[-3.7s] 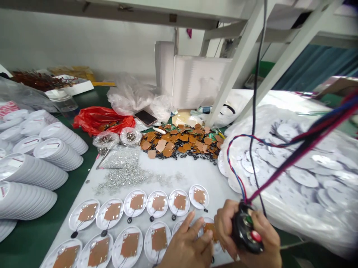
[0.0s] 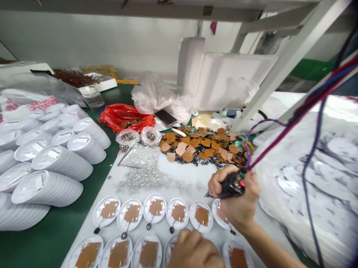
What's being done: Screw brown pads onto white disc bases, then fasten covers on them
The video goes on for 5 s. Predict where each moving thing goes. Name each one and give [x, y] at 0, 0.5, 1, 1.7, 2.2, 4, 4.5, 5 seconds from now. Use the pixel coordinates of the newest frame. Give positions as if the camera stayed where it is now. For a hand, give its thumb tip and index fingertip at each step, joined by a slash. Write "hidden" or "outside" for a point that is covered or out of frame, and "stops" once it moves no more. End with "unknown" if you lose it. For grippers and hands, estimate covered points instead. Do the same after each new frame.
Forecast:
black corded electric screwdriver: [229, 186] [250, 205] [253, 224] [238, 243] [180, 242] [173, 226] [162, 225] [146, 223]
left hand: [219, 256]/[217, 265] [197, 220]/[196, 225] [190, 226]/[187, 230] [179, 241]/[178, 249] [151, 246]/[158, 243] unknown
right hand: [253, 170]/[225, 182] [296, 170]/[251, 201] [318, 192]/[252, 222] [277, 230]/[226, 245] [217, 213]/[173, 240] [177, 213]/[182, 213] unknown

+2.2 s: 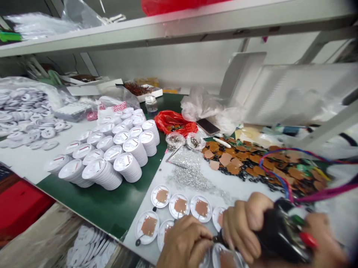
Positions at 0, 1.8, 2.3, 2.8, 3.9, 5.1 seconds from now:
black corded electric screwdriver: [268, 234] [240, 225] [236, 219] [231, 210] [187, 181] [185, 186]
right hand: [319, 220]/[259, 231] [245, 214]/[245, 217] unknown

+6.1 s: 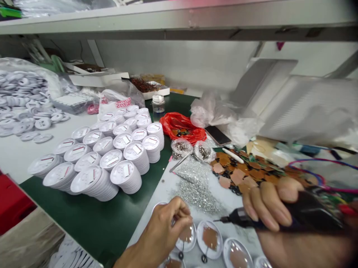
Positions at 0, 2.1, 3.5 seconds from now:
metal tweezers: [181, 162] [181, 162] [207, 225]
left hand: [188, 219]/[191, 219] [204, 252]/[189, 219] [194, 254]/[187, 231]

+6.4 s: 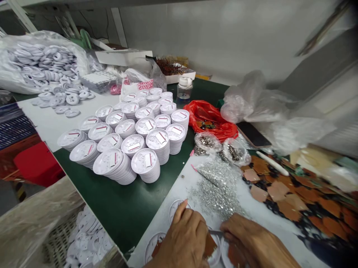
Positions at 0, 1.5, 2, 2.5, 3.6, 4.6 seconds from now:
black corded electric screwdriver: [333, 255] [333, 255] [333, 255] [333, 255] outside outside
metal tweezers: [217, 233] [214, 137] [204, 138] [219, 150] stops
left hand: [213, 259]/[203, 238] [203, 246]/[205, 234] [179, 240]/[191, 231] [194, 242]/[209, 239] [251, 252]/[263, 247] [203, 236]/[214, 245]
right hand: [236, 232]/[223, 243] [215, 142]/[214, 141] [198, 139]/[203, 132] outside/[348, 267] outside [305, 250]/[319, 258]

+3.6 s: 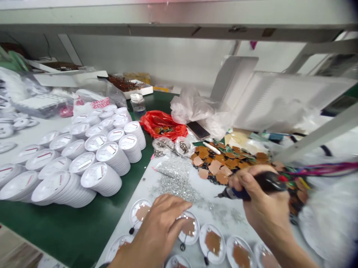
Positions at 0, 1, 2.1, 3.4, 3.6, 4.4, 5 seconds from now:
black corded electric screwdriver: [256, 187] [218, 203] [221, 201] [195, 222] [187, 217] [162, 203] [159, 205]
left hand: [186, 215]/[194, 208] [154, 220]/[163, 223] [160, 223]/[168, 230] [179, 255]/[172, 244] [158, 239]/[160, 239] [173, 250]/[169, 233] [174, 246]/[169, 233]
right hand: [240, 173]/[250, 177] [198, 194]/[209, 197] [197, 196]/[208, 198] [216, 186]/[182, 222] [204, 182]/[172, 212] [176, 181]/[154, 203] [166, 181]/[149, 207]

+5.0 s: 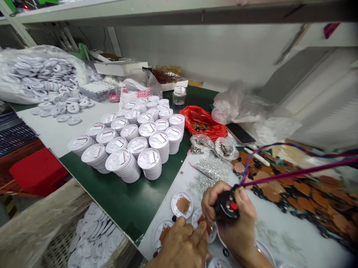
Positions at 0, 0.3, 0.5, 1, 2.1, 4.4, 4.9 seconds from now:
black corded electric screwdriver: [225, 206] [249, 208] [243, 192] [237, 192] [266, 207] [295, 165] [334, 197]
left hand: [212, 247]/[206, 232] [211, 247]/[204, 232] [206, 243]/[204, 231] [200, 220]/[206, 218] [210, 236]/[211, 234] unknown
right hand: [237, 185]/[212, 205] [276, 183]/[233, 203] [270, 170]/[236, 191] [255, 172]/[225, 193] [295, 183]/[253, 208] [281, 159]/[285, 153] outside

